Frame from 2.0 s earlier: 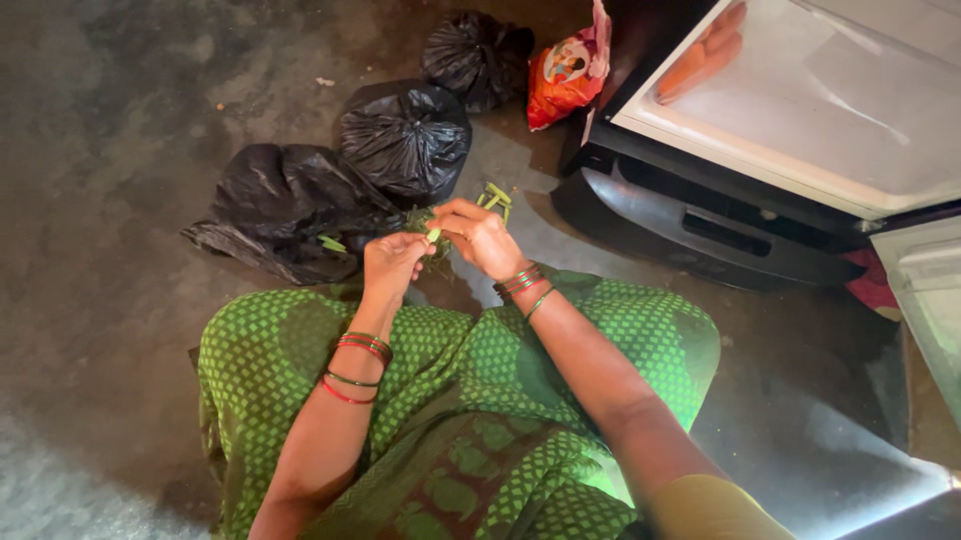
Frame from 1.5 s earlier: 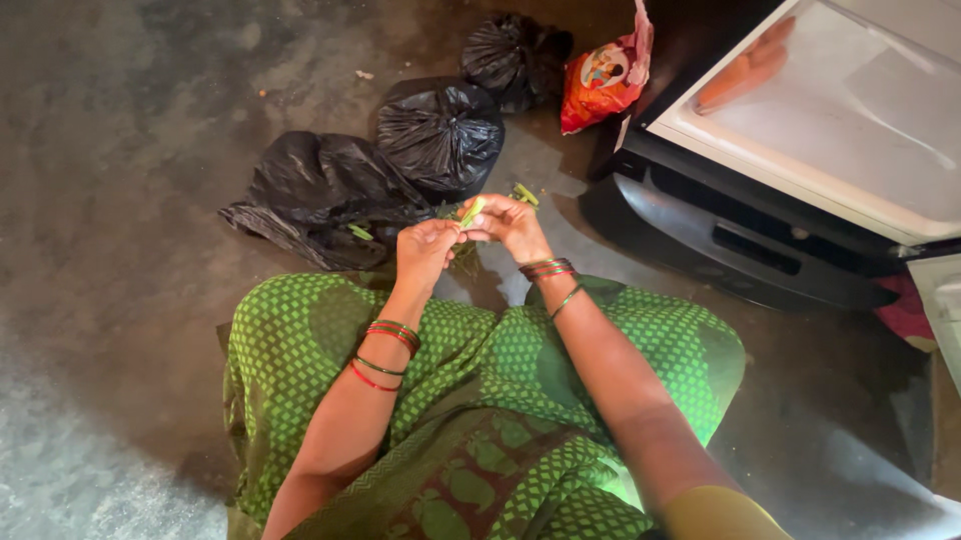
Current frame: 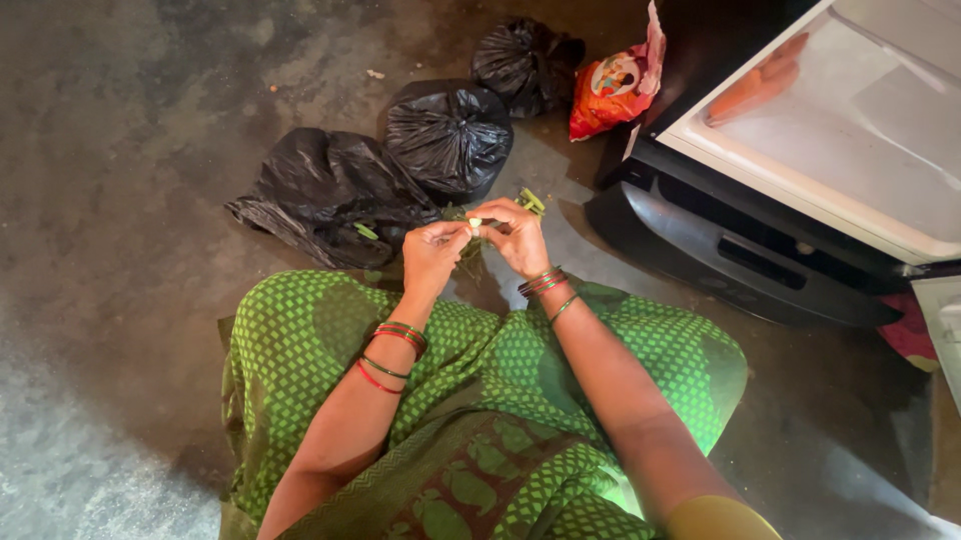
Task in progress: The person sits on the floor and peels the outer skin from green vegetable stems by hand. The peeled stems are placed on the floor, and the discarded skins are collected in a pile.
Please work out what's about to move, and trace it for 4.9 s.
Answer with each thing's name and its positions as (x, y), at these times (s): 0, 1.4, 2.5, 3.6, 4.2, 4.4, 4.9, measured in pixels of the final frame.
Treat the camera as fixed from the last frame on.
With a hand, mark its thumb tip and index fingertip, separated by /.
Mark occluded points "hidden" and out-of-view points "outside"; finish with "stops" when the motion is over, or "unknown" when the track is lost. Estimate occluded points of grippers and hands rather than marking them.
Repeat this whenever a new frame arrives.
short pale green vegetable stem: (475, 225) (477, 199) (516, 228) hidden hidden hidden hidden
short pale green vegetable stem: hidden hidden (507, 204) (483, 222) (469, 237) (469, 236) (489, 209)
left hand: (468, 230)/(469, 228) (455, 245)/(457, 240) (473, 262)/(464, 263) (459, 227)/(459, 219) (456, 224)/(455, 222) (459, 225)/(453, 225) (467, 229)/(466, 226)
right hand: (475, 230)/(471, 214) (486, 213)/(484, 186) (515, 192)/(510, 186) (490, 223)/(475, 221) (479, 237)/(465, 232) (477, 235)/(464, 231) (497, 211)/(487, 187)

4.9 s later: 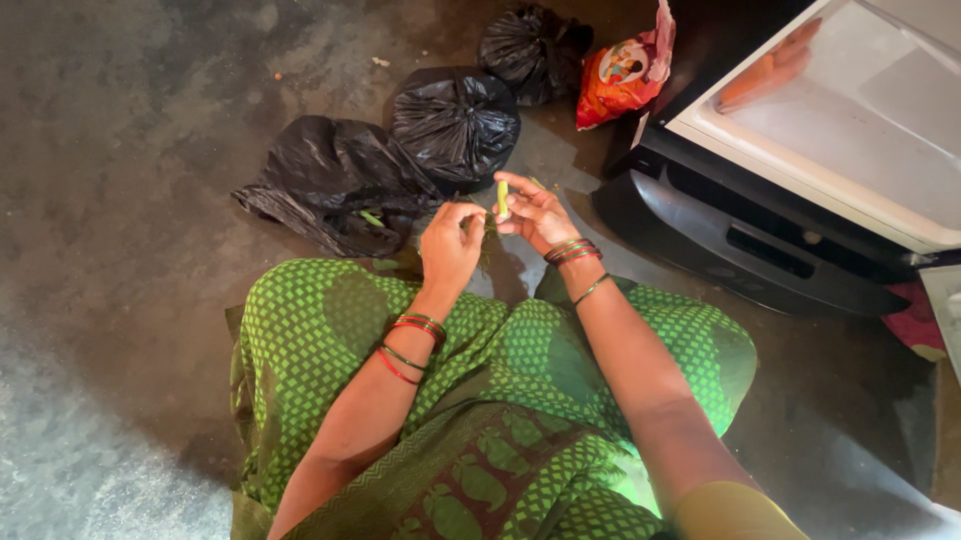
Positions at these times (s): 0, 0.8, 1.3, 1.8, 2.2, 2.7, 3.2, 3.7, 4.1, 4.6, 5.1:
right hand: (510, 200)/(500, 176) (501, 209)/(494, 190) (507, 209)/(498, 186) (501, 218)/(499, 182) (504, 213)/(494, 181) (500, 212)/(495, 184) (499, 212)/(494, 187) (499, 218)/(487, 188) (510, 206)/(505, 178) (509, 208)/(501, 178) (501, 213)/(493, 186)

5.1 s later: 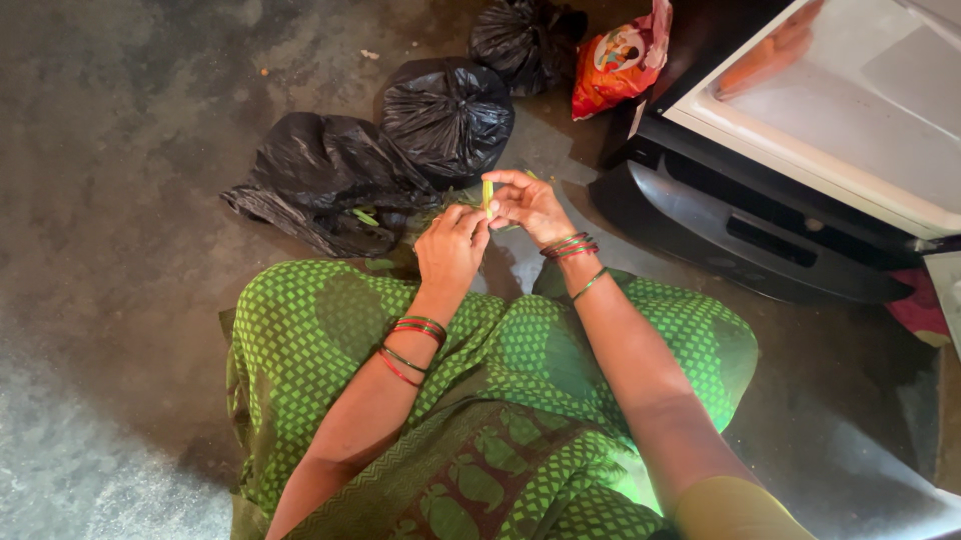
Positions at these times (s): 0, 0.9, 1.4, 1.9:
left hand: (484, 221)/(482, 215) (469, 209)/(464, 207) (483, 223)/(479, 215) (480, 225)/(476, 222)

